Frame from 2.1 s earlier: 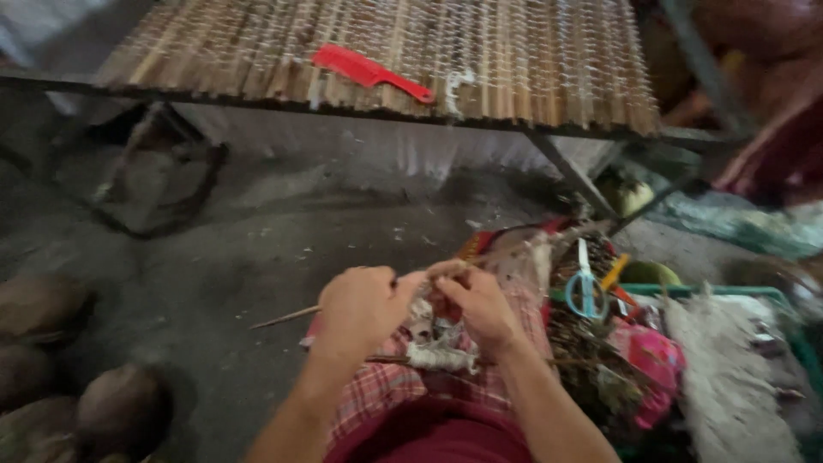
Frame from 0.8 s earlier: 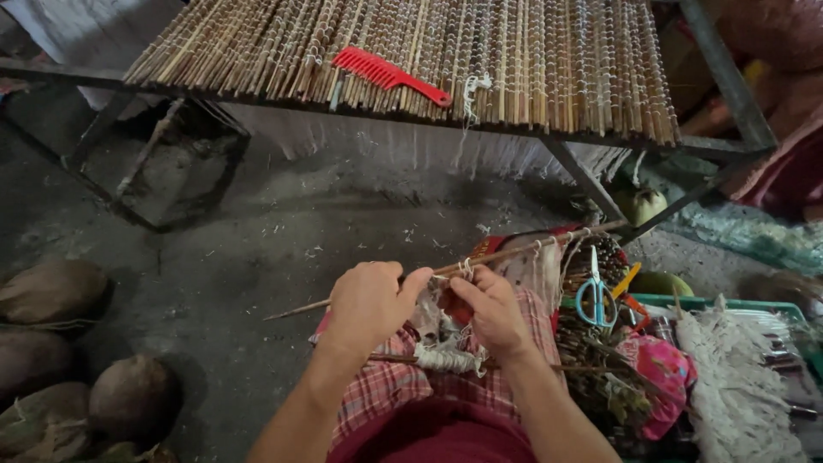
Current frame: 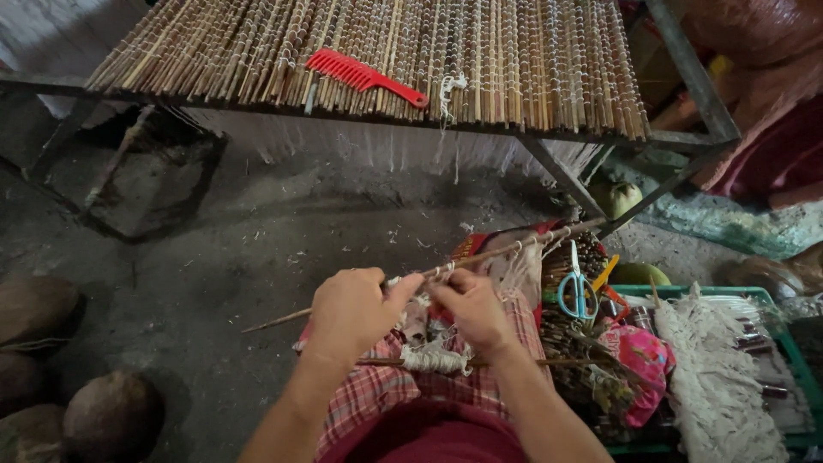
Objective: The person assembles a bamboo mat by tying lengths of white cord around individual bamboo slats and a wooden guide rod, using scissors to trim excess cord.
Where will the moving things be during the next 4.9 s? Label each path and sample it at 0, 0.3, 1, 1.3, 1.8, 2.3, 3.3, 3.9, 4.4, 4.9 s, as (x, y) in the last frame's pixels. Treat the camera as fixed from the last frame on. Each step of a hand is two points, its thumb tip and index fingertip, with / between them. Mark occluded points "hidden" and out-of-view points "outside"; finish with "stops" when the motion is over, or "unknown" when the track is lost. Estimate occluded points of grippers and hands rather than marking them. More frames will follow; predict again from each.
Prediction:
bamboo stick with hanging white cords: (431, 274) (431, 270) (412, 272) (413, 272) (410, 271) (411, 272) (424, 271) (406, 225) (407, 218) (454, 239)
left hand: (415, 282)/(379, 304) (419, 281)/(377, 300) (394, 285)/(369, 298) (402, 284)/(367, 297) (402, 284)/(366, 300) (403, 282)/(366, 299) (409, 283)/(372, 307) (394, 235)/(348, 269) (404, 228)/(365, 250) (410, 255)/(378, 273)
right hand: (431, 291)/(435, 295) (420, 292)/(422, 292) (458, 267)/(452, 278) (465, 264)/(457, 275) (457, 268)/(451, 276) (452, 271)/(445, 280) (496, 271)/(500, 279) (476, 293)/(480, 305) (443, 270)/(443, 274) (461, 229)/(456, 233)

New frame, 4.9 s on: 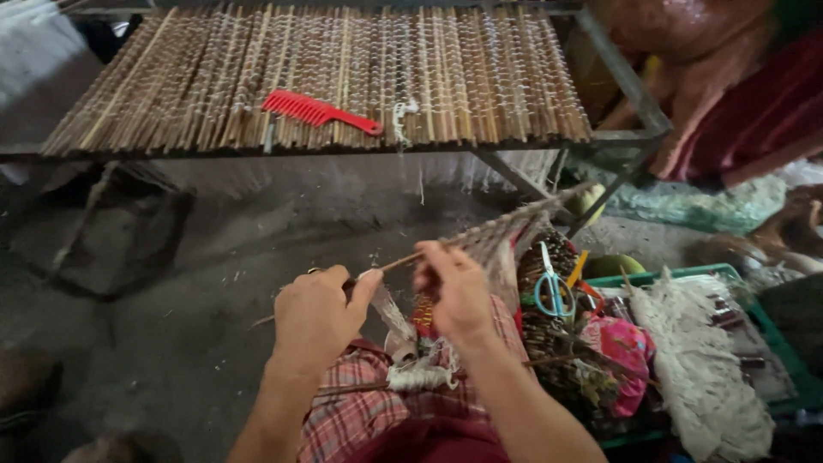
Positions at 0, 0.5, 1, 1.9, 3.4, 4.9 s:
bamboo stick with hanging white cords: (418, 256) (420, 261) (433, 264) (432, 267) (440, 268) (426, 272)
left hand: (376, 278)/(349, 299) (374, 287)/(346, 319) (378, 291)/(352, 321) (381, 295)/(351, 324) stops
right hand: (425, 246)/(421, 250) (398, 294)/(397, 285) (397, 293)/(399, 288) (396, 300)/(396, 299) (415, 284)/(419, 282) (412, 295)/(409, 297)

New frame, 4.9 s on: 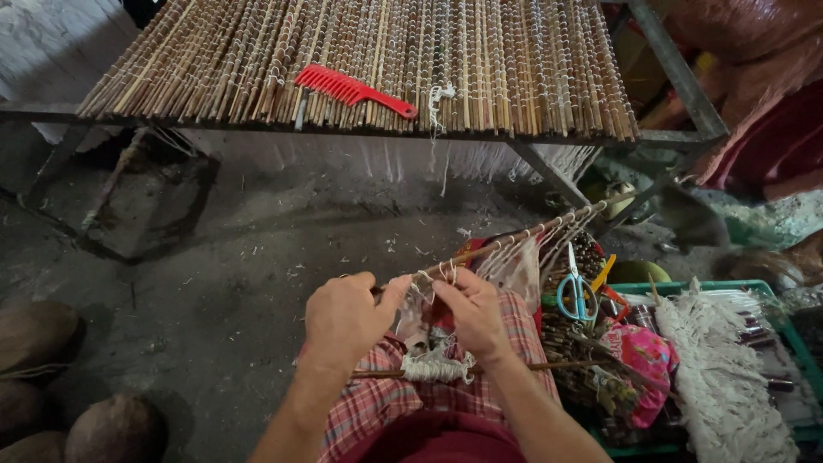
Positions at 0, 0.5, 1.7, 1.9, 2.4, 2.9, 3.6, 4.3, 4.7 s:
bamboo stick with hanging white cords: (453, 262) (451, 267) (473, 264) (471, 265) (470, 258) (466, 189) (481, 241) (487, 252) (484, 253)
left hand: (409, 283)/(372, 310) (411, 289)/(380, 302) (411, 286)/(384, 305) (417, 283)/(386, 305) (407, 281)/(366, 302) (407, 215)/(355, 246) (427, 255)/(400, 281) (431, 270)/(400, 287) (437, 279)/(398, 289)
right hand: (436, 284)/(433, 287) (425, 289)/(419, 292) (465, 284)/(457, 296) (486, 280)/(480, 292) (503, 266)/(503, 271) (480, 284)/(484, 295) (437, 261)/(434, 258) (458, 269)/(452, 267) (464, 265)/(457, 277)

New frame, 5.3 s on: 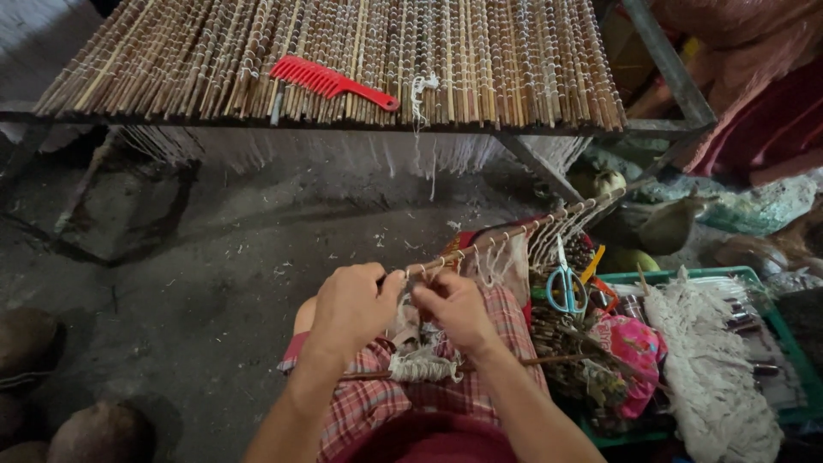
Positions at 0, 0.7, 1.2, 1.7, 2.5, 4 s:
bamboo stick with hanging white cords: (465, 252) (461, 245) (462, 200) (477, 227) (478, 225) (483, 214)
left hand: (401, 276)/(385, 292) (397, 273)/(375, 271) (385, 237)/(361, 234) (391, 262)/(377, 255) (386, 263)/(378, 257) (366, 269)/(365, 214)
right hand: (414, 284)/(420, 291) (438, 274)/(431, 275) (432, 322)/(433, 320) (407, 272)/(400, 272) (411, 272)/(406, 276) (403, 299)/(407, 302)

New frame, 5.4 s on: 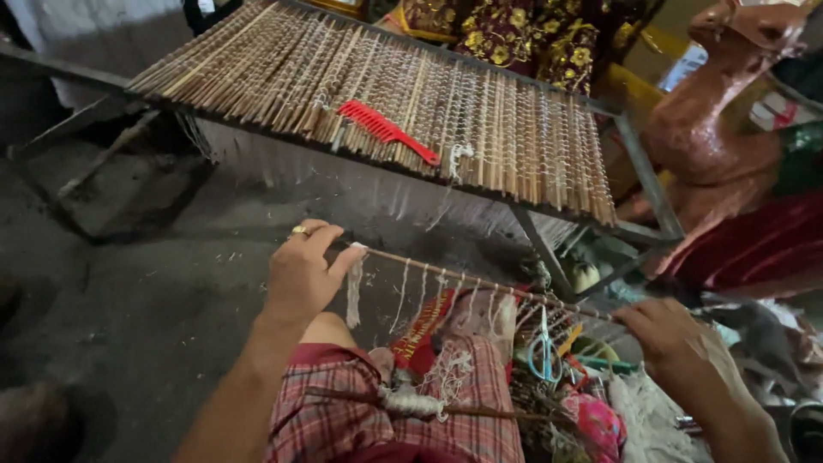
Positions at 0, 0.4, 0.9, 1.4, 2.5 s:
bamboo stick with hanging white cords: (478, 282) (485, 286) (581, 233) (755, 69) (618, 158)
left hand: (357, 251)/(342, 237) (360, 244)/(354, 245) (370, 263)/(370, 271) (380, 308)/(375, 322) (387, 326)/(380, 338)
right hand: (648, 341)/(615, 320) (660, 356)/(620, 329) (687, 300)/(680, 292) (788, 130)/(792, 122) (633, 206)/(629, 203)

